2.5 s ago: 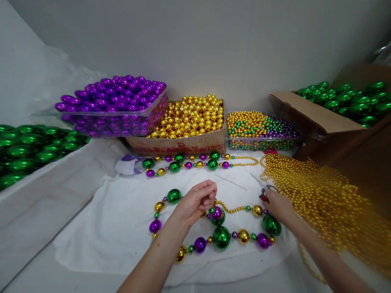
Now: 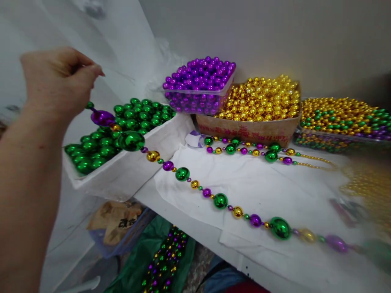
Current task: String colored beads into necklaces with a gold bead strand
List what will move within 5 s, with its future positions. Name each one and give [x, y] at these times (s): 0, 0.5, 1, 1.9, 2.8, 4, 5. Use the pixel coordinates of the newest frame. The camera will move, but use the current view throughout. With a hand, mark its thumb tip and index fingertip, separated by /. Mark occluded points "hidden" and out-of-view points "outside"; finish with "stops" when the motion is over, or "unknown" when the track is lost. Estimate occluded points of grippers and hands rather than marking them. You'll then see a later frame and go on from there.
necklace of large green, purple and gold beads with a gold strand: [220, 201] [213, 214] [253, 215] [265, 213] [268, 218] [276, 217] [270, 218]
left hand: [101, 71]/[97, 71] [147, 109]/[146, 112] [236, 148]/[235, 153] [280, 187]/[279, 189] [281, 196]/[283, 201] [292, 203]/[293, 196] [285, 192]/[285, 192]

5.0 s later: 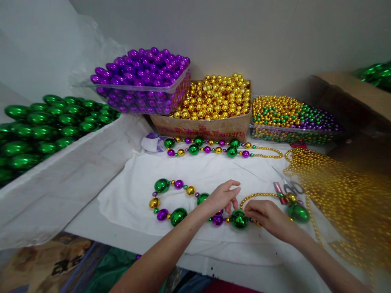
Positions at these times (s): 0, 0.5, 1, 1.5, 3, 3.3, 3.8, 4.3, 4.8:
left hand: [241, 189]/[243, 188] [248, 204]/[247, 202] [244, 197]/[240, 202] [241, 192]/[236, 194] [233, 199]/[233, 208] [217, 192]/[217, 199] [226, 195]/[224, 206] [228, 189]/[226, 198] [231, 190]/[229, 199]
right hand: [248, 212]/[249, 220] [249, 197]/[252, 204] [249, 197]/[250, 202] [247, 190]/[242, 188] [263, 192]/[264, 197] [268, 191]/[271, 197] [257, 182]/[263, 189] [248, 179]/[253, 186] [239, 196]/[236, 200]

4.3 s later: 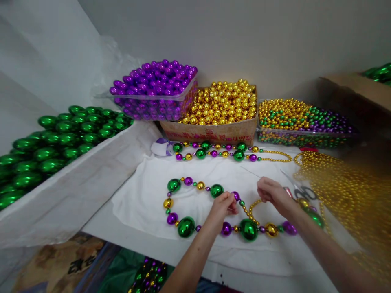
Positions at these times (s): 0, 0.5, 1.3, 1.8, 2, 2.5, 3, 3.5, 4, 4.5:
necklace of large green, purple and gold beads with a gold strand: [238, 226] [239, 226] [241, 225] [239, 226] [239, 226] [242, 227] [227, 211] [233, 236] [220, 209] [222, 207]
left hand: [236, 192]/[234, 201] [239, 193]/[237, 202] [238, 210]/[238, 214] [230, 191]/[230, 195] [227, 192]/[226, 196] [234, 193]/[233, 197] [216, 202]/[214, 210] [177, 114]/[178, 120] [195, 156]/[194, 159] [220, 156]/[219, 161]
right hand: [256, 182]/[261, 190] [247, 199]/[245, 204] [251, 198]/[251, 205] [245, 205]/[245, 214] [248, 204]/[251, 215] [257, 208]/[259, 218] [240, 230]/[241, 237] [214, 126]/[215, 131] [219, 163]/[220, 166] [234, 167]/[234, 165]

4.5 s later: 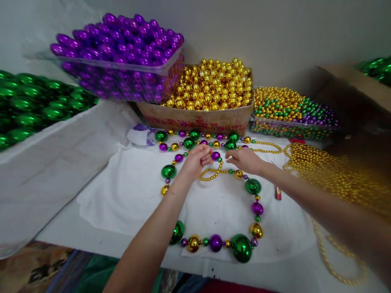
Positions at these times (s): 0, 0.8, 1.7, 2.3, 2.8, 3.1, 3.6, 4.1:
necklace of large green, purple and gold beads with a gold strand: [214, 203] [217, 219] [236, 212] [231, 215] [232, 213] [233, 209] [232, 202] [234, 199]
left hand: [212, 148]/[210, 153] [239, 174]/[239, 177] [232, 206]/[231, 212] [256, 265]/[253, 280] [259, 263]/[258, 268] [261, 253]/[262, 259] [259, 240]/[262, 246] [257, 225]/[259, 234]
right hand: [227, 160]/[226, 157] [244, 176]/[243, 177] [257, 232]/[256, 233] [259, 269]/[250, 254] [267, 277]/[266, 278] [272, 281]/[274, 283] [267, 243]/[269, 245] [271, 236]/[269, 241]

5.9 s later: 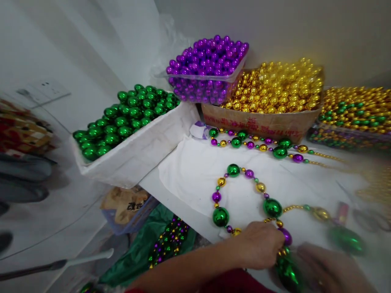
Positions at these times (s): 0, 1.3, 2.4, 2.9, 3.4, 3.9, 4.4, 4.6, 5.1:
necklace of large green, purple and gold beads with a gold strand: [272, 210] [282, 215] [278, 210] [306, 217] [304, 227] [335, 237] [300, 218] stops
left hand: [278, 252]/[277, 254] [301, 264]/[300, 277] [294, 259]/[292, 268] outside outside outside [325, 267]/[316, 274] [311, 262]/[306, 269] [297, 248]/[298, 261]

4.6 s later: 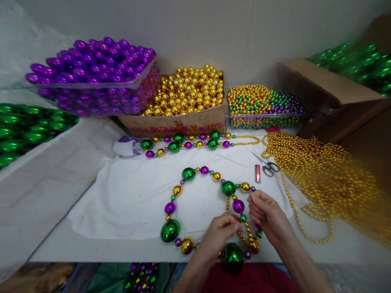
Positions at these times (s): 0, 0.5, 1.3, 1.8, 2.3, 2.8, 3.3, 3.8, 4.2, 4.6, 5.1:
necklace of large green, purple and gold beads with a gold strand: [225, 195] [224, 196] [218, 189] [221, 196] [224, 195] [221, 191] [222, 193] [220, 196] [218, 198] [217, 199] [208, 189]
left hand: [241, 225]/[241, 233] [226, 222]/[228, 233] [216, 202]/[213, 210] [219, 205]/[217, 217] [218, 206]/[219, 219] [214, 198]/[215, 211] [218, 207]/[216, 217] [218, 209]/[216, 217] [216, 211]/[213, 221] [210, 216]/[208, 227] [165, 144]/[160, 153]
right hand: [253, 195]/[253, 203] [252, 195]/[252, 203] [246, 193]/[249, 199] [254, 198]/[255, 207] [257, 197]/[260, 207] [254, 194]/[255, 199] [256, 202]/[258, 210] [233, 218]/[238, 229] [231, 240]/[238, 243] [232, 238]/[232, 251] [209, 152]/[203, 156]

